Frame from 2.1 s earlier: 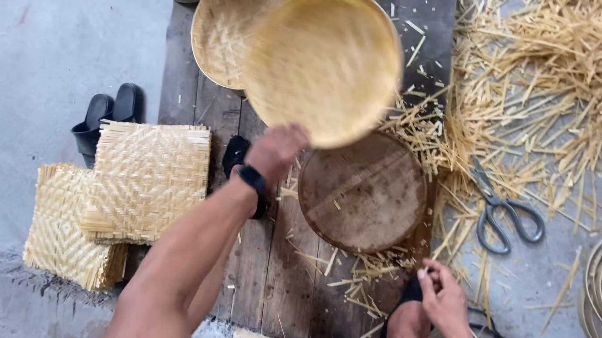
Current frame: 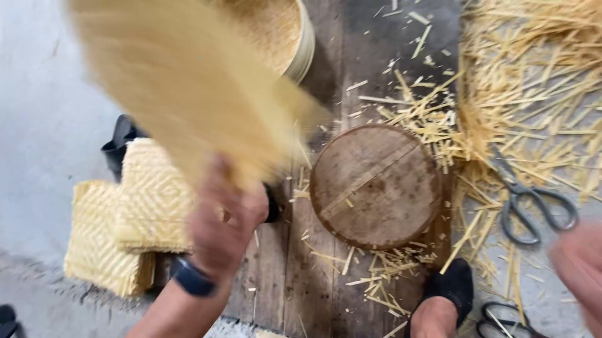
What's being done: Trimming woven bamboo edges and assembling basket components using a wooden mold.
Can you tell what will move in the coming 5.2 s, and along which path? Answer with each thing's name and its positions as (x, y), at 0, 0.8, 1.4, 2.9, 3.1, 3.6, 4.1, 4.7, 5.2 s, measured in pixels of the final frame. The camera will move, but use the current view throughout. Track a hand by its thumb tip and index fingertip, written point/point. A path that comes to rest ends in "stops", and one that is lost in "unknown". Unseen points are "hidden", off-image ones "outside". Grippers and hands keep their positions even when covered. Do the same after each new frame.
square woven bamboo mat: (193, 84) (375, 197) (398, 203) (375, 186) stops
thin bamboo hoop: hidden hidden hidden outside outside (421, 167) (416, 184) (382, 171) (381, 181)
left hand: (239, 196)/(230, 174) (315, 199)/(306, 197) (357, 241)/(356, 245) (405, 175)/(383, 142) (393, 153)/(426, 170) (298, 157)/(309, 182) (302, 176)/(311, 192) (292, 176)/(302, 172) (316, 180)/(310, 176)
right hand: (584, 202)/(547, 202) (424, 205)/(456, 183) (377, 233)/(374, 204) unknown

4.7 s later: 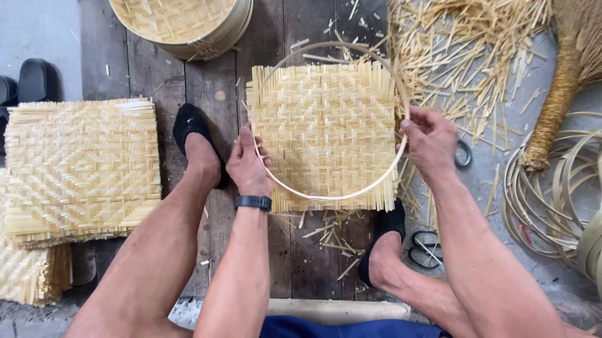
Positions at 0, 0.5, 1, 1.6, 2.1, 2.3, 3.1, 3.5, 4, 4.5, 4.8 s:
square woven bamboo mat: (325, 136) (325, 136) (325, 136) (325, 136) (335, 121) (331, 127) (328, 146) (320, 151) (315, 137) (312, 153) (325, 138)
thin bamboo hoop: (329, 120) (325, 139) (326, 132) (323, 140) (337, 131) (332, 131) (327, 148) (320, 153) (315, 140) (312, 155) (325, 137)
left hand: (245, 131)/(253, 129) (265, 143)/(258, 140) (267, 145)/(261, 142) (269, 141)/(254, 130) (327, 66)/(327, 62) (321, 72)/(323, 71) (328, 77)/(310, 99) (280, 86)/(273, 100) (242, 114)/(242, 122) (240, 139)/(250, 148) (240, 130)/(257, 129)
right hand: (404, 122)/(405, 111) (385, 134)/(391, 123) (385, 135)/(390, 127) (372, 139)/(384, 122) (307, 184)/(309, 148) (324, 125)/(324, 106) (372, 95)/(369, 114) (373, 94)/(370, 115) (481, 81)/(482, 85) (379, 147)/(382, 149) (406, 133)/(388, 135)

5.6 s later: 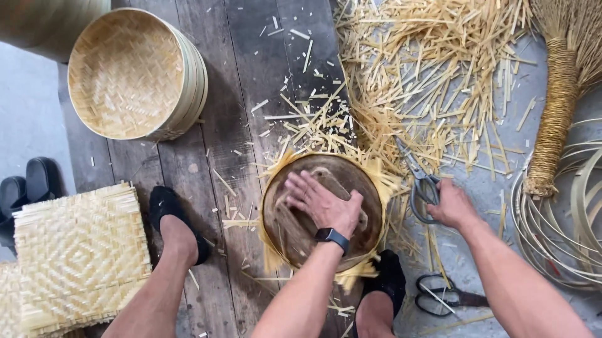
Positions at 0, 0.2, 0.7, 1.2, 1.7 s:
square woven bamboo mat: (322, 216) (318, 208) (317, 208) (314, 217) (308, 208)
thin bamboo hoop: (322, 214) (317, 205) (316, 206) (313, 213) (309, 203)
round wooden mold: (322, 214) (317, 205) (316, 206) (313, 213) (309, 203)
gray-blue handled scissors: (420, 183) (427, 199) (390, 179) (397, 182) (394, 174)
left hand: (355, 192)/(299, 172) (357, 204)/(320, 174) (352, 218)/(328, 178) (339, 234)/(336, 188) (322, 248)/(341, 207)
right hand: (431, 204)/(444, 183) (423, 225)/(427, 209) (400, 194)/(415, 184) (404, 178)/(412, 178) (394, 176)/(404, 170)

